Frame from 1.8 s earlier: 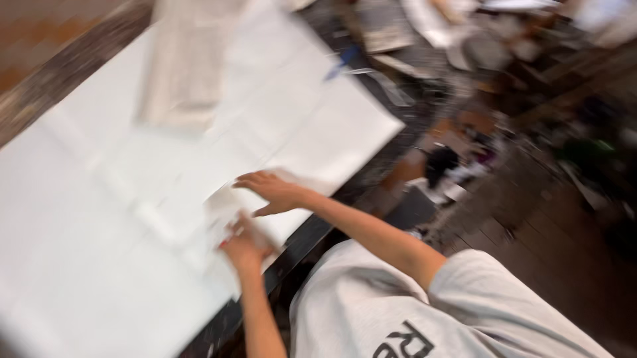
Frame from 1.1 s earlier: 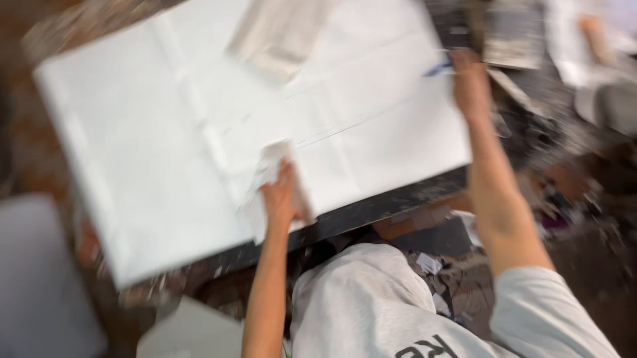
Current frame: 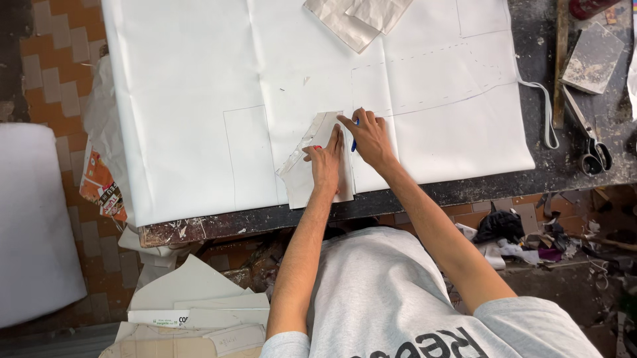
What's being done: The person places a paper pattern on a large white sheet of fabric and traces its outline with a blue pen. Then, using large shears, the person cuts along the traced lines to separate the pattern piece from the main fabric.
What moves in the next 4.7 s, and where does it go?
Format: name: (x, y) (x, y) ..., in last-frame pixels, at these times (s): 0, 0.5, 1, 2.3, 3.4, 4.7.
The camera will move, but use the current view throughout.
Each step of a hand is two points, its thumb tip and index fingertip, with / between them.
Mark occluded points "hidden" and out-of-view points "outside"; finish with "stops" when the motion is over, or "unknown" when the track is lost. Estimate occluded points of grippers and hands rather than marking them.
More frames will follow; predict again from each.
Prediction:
blue pen: (355, 137) (349, 141) (366, 117) (345, 121) (348, 126) (352, 135)
left hand: (330, 193)/(338, 130) (333, 186)/(337, 126) (333, 187)/(335, 124) (330, 182)/(335, 124) (325, 175)/(333, 122) (323, 166)/(334, 120)
right hand: (361, 132)/(339, 115) (354, 130)/(338, 113) (358, 108)/(349, 105) (338, 119)/(340, 113) (337, 124)/(340, 119) (342, 134)/(344, 129)

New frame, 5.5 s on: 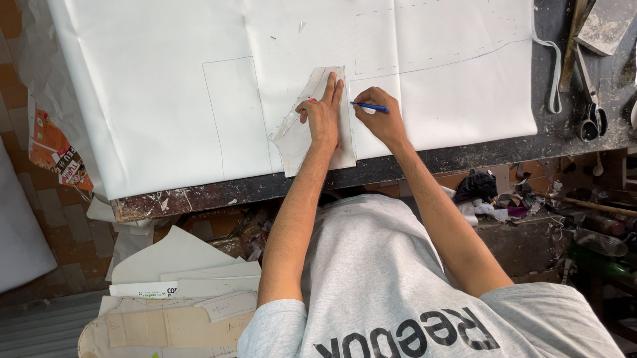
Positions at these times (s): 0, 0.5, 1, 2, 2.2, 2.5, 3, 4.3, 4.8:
blue pen: (370, 106) (367, 105) (368, 108) (370, 122) (370, 126) (368, 127) (371, 136) (373, 145) (374, 153)
left hand: (327, 140)/(336, 77) (330, 147)/(335, 78) (328, 143)/(335, 80) (320, 125)/(337, 78) (317, 121)/(336, 77) (317, 122)/(337, 78) (316, 122)/(336, 79) (321, 123)/(337, 78) (322, 122)/(338, 76)
right hand: (354, 106)/(358, 101) (351, 104)/(354, 98) (352, 108)/(355, 105) (355, 122)/(359, 119) (355, 128)/(359, 124) (355, 127)/(358, 124) (357, 137)/(360, 134) (358, 147)/(361, 145) (360, 155)/(364, 154)

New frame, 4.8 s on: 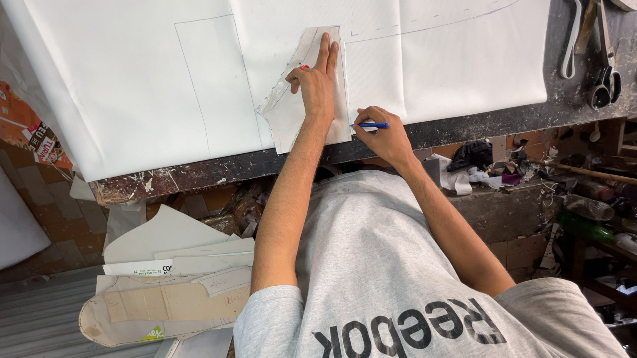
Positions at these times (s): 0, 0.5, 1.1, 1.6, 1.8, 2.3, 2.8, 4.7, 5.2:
blue pen: (370, 125) (369, 126) (369, 133) (368, 135) (369, 135) (411, 133) (467, 142) hidden hidden
left hand: (314, 91)/(330, 38) (314, 93)/(329, 38) (314, 107)/(325, 44) (310, 99)/(327, 41) (310, 98)/(326, 40) (328, 127)/(328, 49) (318, 143)/(319, 126) (350, 120)/(345, 109) (340, 135)/(337, 123)
right hand: (355, 128)/(360, 127) (354, 129)/(358, 128) (353, 135)/(357, 134) (352, 137)/(355, 134) (355, 139)/(357, 137) (388, 135)/(391, 136) (450, 141)/(445, 145) unknown

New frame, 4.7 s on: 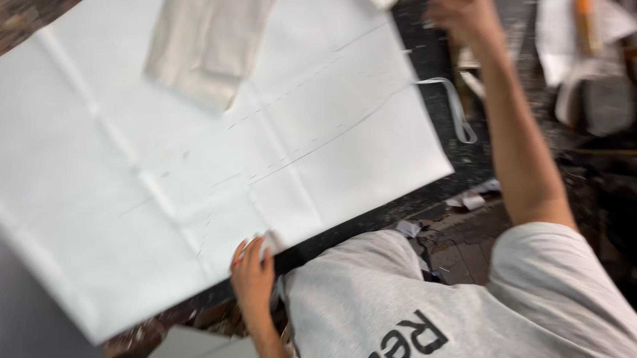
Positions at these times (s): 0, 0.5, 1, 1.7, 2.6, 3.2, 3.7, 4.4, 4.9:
large black-handled shears: (474, 86) (474, 86) (504, 147) (374, 282) outside outside outside outside outside
large white fabric sheet: (214, 144) (214, 144) (214, 144) (228, 166) (210, 180) stops
left hand: (268, 251)/(262, 241) (268, 260)/(263, 251) (275, 260)/(266, 249) (272, 263)/(269, 256) (270, 265)/(271, 259) stops

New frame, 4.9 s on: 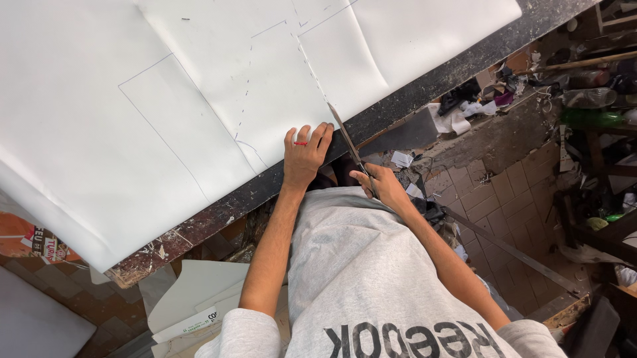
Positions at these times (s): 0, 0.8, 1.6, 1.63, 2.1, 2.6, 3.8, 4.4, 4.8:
large black-handled shears: (354, 154) (350, 145) (345, 136) (345, 136) (340, 123) (338, 114) (324, 106) (319, 101) (318, 102)
large white fabric sheet: (209, 87) (209, 86) (207, 86) (207, 86) (208, 86) (207, 84) (194, 88) (189, 91) (188, 93)
left hand: (321, 138)/(329, 126) (321, 138)/(329, 124) (322, 139)/(328, 126) (322, 139)/(328, 126) (325, 138)/(329, 125) (330, 137)/(330, 123) (323, 142)/(320, 132) stops
right hand: (352, 172)/(366, 187) (348, 166)/(364, 181) (343, 156)/(357, 174) (343, 156)/(356, 174) (338, 146)/(351, 164) (338, 131)/(346, 151) (318, 123)/(330, 143) (314, 118)/(326, 135) (310, 122)/(324, 140)

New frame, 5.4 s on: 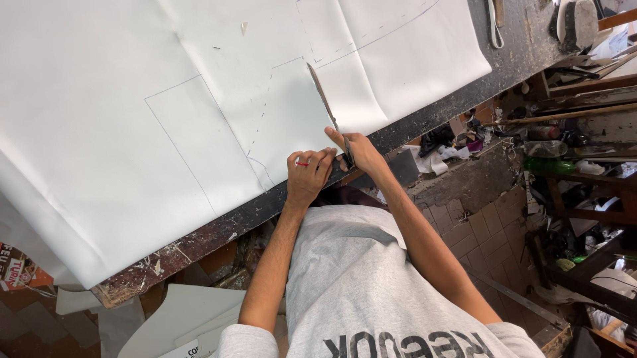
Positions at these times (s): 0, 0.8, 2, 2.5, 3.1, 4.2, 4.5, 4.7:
large black-handled shears: (332, 117) (328, 110) (372, 82) (372, 32) (366, 16) (354, 17) stops
large white fabric sheet: (215, 106) (211, 101) (264, 66) (292, 45) (284, 45) (288, 48) stops
left hand: (333, 160)/(332, 149) (330, 160)/(330, 149) (338, 139)/(331, 133) (333, 128)/(327, 129) (340, 133)/(334, 128) stops
right hand: (325, 129)/(335, 152) (317, 120)/(334, 147) (383, 75)/(394, 97) (387, 19)/(403, 37) outside/(397, 13) (366, 5)/(385, 12) stops

